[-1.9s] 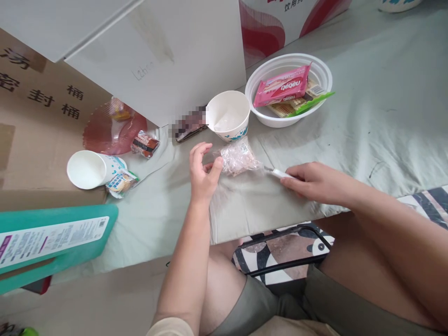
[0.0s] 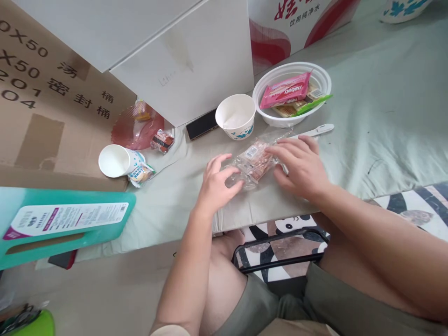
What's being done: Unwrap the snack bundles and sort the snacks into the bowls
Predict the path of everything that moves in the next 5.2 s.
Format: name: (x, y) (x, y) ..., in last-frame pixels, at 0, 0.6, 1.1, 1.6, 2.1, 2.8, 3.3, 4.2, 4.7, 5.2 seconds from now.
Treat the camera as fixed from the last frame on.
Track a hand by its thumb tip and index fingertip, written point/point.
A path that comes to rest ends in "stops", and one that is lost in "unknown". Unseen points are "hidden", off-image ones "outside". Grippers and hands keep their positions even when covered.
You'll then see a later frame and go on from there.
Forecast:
clear plastic wrap: (251, 167) (244, 187) (239, 180) (236, 170) (241, 161) (229, 166) (236, 177) (244, 182) (239, 168) (237, 182)
pale pink snack packets: (256, 161) (255, 161) (252, 163) (272, 150) (329, 82) (275, 89) stops
left hand: (240, 181)/(239, 176) (232, 179)/(223, 182) (241, 171)/(234, 174) (211, 164)/(206, 174) (206, 163)/(203, 170) (207, 163)/(203, 166) (200, 171)/(194, 176) (226, 180)/(230, 186) (227, 180)/(231, 179) (209, 172)/(215, 174)
right hand: (278, 164)/(263, 153) (272, 171)/(261, 171) (262, 178)/(250, 155) (272, 152)/(269, 140) (300, 93)/(320, 56) (256, 177)/(252, 175) (270, 160)/(267, 151) (269, 181)/(271, 183) (253, 170)/(255, 160) (266, 195)/(266, 201)

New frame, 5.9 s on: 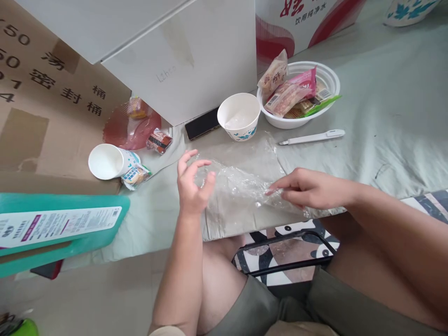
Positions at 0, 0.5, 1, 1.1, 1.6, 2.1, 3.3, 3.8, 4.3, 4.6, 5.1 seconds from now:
clear plastic wrap: (242, 187) (250, 179) (239, 168) (239, 166) (245, 161) (251, 171) (256, 182) (245, 187) (266, 221) (256, 194) (262, 180)
left hand: (213, 172)/(212, 165) (222, 197)/(228, 183) (198, 180)/(188, 174) (189, 176)/(178, 169) (207, 179)/(208, 180) (221, 189)/(216, 194) (255, 196)/(255, 176) (284, 219)/(289, 195) (240, 210)/(238, 204) (237, 171)/(235, 168) (248, 171)/(241, 155)
right hand: (283, 200)/(266, 202) (284, 174)/(276, 176) (278, 170)/(281, 172) (281, 158)/(281, 169) (286, 140)/(281, 150) (289, 146)/(290, 150) (269, 176)/(263, 156) (274, 169)/(267, 152) (303, 160)/(289, 138) (261, 185)/(257, 171) (271, 162)/(267, 159)

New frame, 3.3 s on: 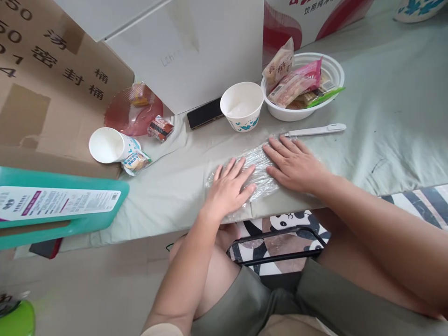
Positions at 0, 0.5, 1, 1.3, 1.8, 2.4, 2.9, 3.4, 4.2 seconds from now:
clear plastic wrap: (254, 173) (243, 176) (262, 201) (254, 181) (260, 169) (262, 162) (252, 159) (254, 159) (257, 154)
left hand: (252, 186)/(253, 167) (280, 208)/(285, 185) (236, 189)/(235, 186) (236, 158)/(234, 156) (247, 159)/(241, 144) (237, 159)/(238, 159) (240, 151)/(233, 139) (234, 148)/(232, 147) (269, 164)/(263, 151)
right hand: (267, 166)/(262, 147) (272, 159)/(266, 143) (301, 149)/(289, 126) (259, 171)/(255, 158) (270, 150)/(266, 148) (291, 136)/(278, 123) (263, 150)/(264, 151) (273, 144)/(268, 145) (259, 152)/(268, 155)

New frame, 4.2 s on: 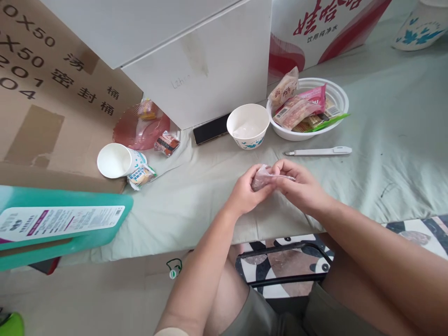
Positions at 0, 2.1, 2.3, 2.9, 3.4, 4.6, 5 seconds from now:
white utility knife: (318, 151) (318, 151) (318, 151) (318, 151) (318, 151) (258, 181) (262, 185)
brown snack packet: (167, 144) hidden hidden (247, 178) (246, 163) (246, 173) (241, 168)
clear plastic wrap: (167, 144) hidden hidden (247, 178) (246, 163) (248, 173) (241, 168)
left hand: (277, 187)/(270, 173) (161, 175)/(168, 190) (160, 186)/(163, 199) (238, 182)/(249, 165) (244, 165)/(241, 158) (242, 172)/(248, 160) (227, 163)/(236, 161)

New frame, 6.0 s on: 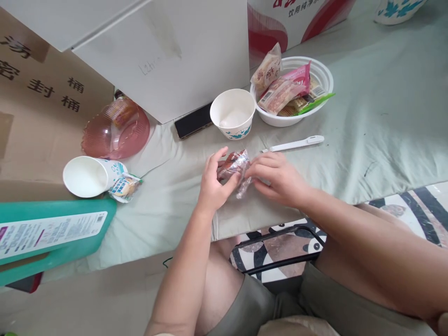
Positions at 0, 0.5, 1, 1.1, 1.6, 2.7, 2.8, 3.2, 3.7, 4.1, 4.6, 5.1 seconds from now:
brown snack packet: (233, 169) (236, 166) (237, 166) (243, 163) (246, 174) (250, 178) (250, 175) (286, 144) (295, 91) (283, 97) (290, 101) (290, 101)
clear plastic wrap: (237, 172) (252, 169) (243, 163) (249, 163) (235, 177) (242, 191) (242, 190) (237, 177) (242, 170) (248, 172) (248, 175) (236, 195)
left hand: (237, 173)/(227, 150) (232, 171)/(229, 166) (193, 164)/(190, 170) (191, 166)/(190, 171) (209, 170)/(197, 153) (235, 181)/(235, 178) (231, 173)/(233, 175) (215, 156)/(215, 164) (218, 158)/(217, 166) (218, 159)/(218, 166) (219, 159)/(218, 165) (212, 184)/(208, 181)
right hand: (255, 179)/(244, 178) (274, 166)/(268, 171) (291, 154)/(290, 154) (299, 153)/(294, 153) (285, 166)/(268, 158) (250, 187)/(252, 160) (251, 186)/(253, 164) (282, 157)/(292, 124) (297, 107)/(305, 67) (293, 101)/(284, 84) (287, 115)/(287, 104) (263, 148)/(259, 152)

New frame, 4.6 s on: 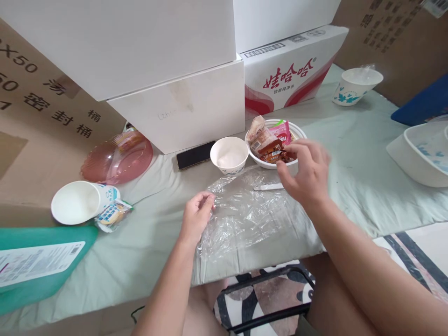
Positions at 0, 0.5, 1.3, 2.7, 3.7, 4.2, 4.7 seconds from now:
clear plastic wrap: (242, 213) (230, 234) (225, 216) (242, 205) (244, 224) (250, 239) (247, 234)
left hand: (216, 196)/(214, 201) (207, 221)/(204, 217) (184, 200)/(178, 200) (191, 195)/(188, 192) (202, 212)/(203, 194) (210, 209)/(207, 191) (212, 200)/(206, 207)
right hand: (275, 165)/(275, 157) (255, 189)/(252, 193) (260, 192)/(271, 190) (280, 174)/(287, 173) (294, 177)/(297, 171) (253, 226)/(262, 230) (250, 217)/(259, 222)

